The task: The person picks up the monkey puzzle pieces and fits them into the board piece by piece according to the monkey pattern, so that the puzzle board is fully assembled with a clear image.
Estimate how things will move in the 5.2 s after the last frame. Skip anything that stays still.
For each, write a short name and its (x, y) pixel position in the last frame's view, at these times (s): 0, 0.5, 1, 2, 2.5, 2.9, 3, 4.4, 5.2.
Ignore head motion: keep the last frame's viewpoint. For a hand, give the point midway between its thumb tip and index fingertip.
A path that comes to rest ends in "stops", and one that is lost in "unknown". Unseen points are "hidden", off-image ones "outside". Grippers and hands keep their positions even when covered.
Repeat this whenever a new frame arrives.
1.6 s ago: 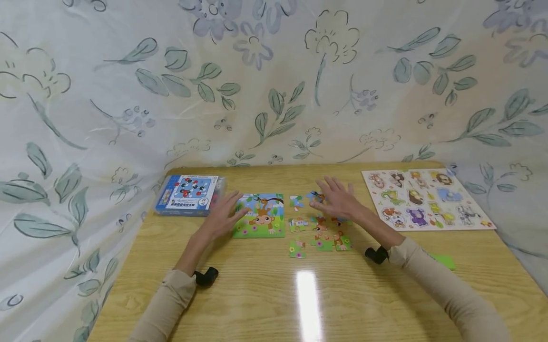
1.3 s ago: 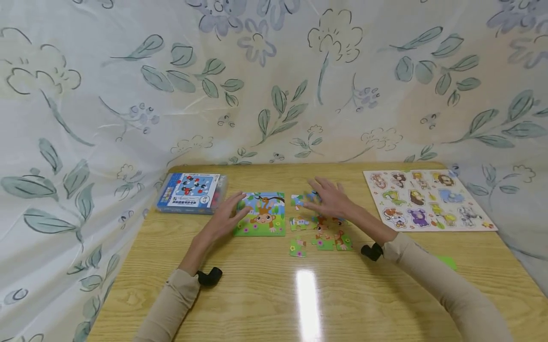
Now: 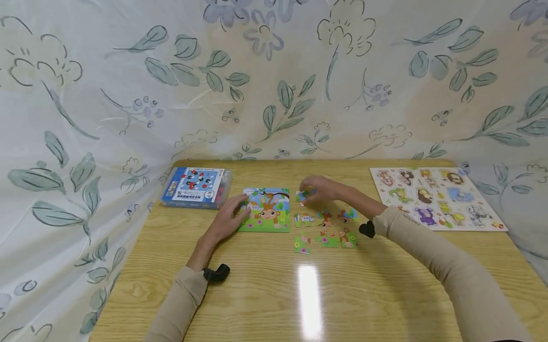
puzzle piece with sky, cloud and leaves: (301, 197) (301, 196) (302, 196) (301, 196) (301, 196) (292, 183) (282, 178) (249, 193) (249, 194)
right hand: (304, 198) (303, 198) (304, 201) (302, 199) (302, 198) (292, 186) (282, 183) (256, 198) (254, 199)

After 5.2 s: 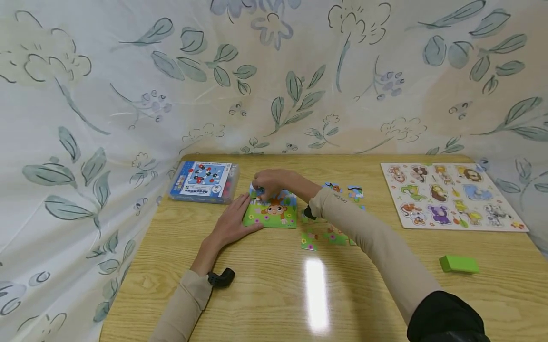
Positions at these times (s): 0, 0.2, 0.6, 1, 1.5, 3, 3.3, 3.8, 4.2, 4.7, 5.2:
right hand: (261, 195) (261, 195) (261, 194) (261, 193) (261, 194) (260, 196) (258, 194) (265, 184) (326, 178) (335, 188) (336, 191)

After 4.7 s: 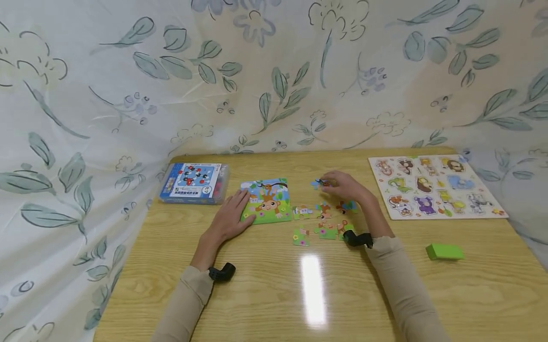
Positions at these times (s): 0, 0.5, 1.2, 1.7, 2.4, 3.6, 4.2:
puzzle piece with branch and monkey tail: (319, 183) (318, 184) (318, 185) (318, 185) (313, 179) (298, 186) (266, 187)
right hand: (324, 184) (325, 187) (326, 191) (326, 191) (319, 186) (303, 191) (266, 190)

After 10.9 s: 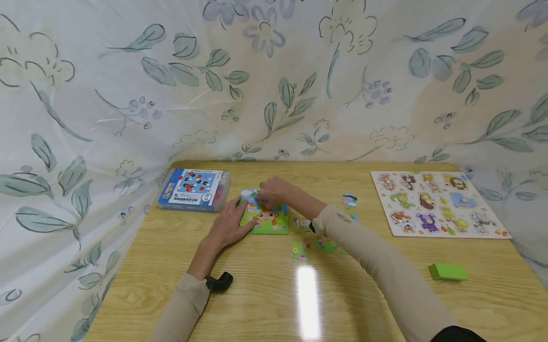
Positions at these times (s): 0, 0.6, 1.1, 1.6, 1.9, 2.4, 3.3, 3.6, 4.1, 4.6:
right hand: (266, 203) (262, 199) (262, 200) (265, 198) (313, 194) (343, 196) (347, 198) stops

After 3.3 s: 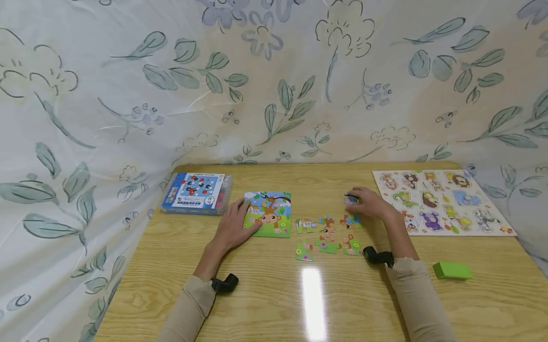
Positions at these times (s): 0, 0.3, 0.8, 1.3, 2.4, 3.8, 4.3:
puzzle piece with sky and dark branch: (351, 199) (352, 200) (351, 200) (351, 201) (351, 200) (335, 185) (284, 201)
right hand: (349, 201) (350, 202) (350, 202) (351, 203) (351, 202) (335, 189) (284, 204)

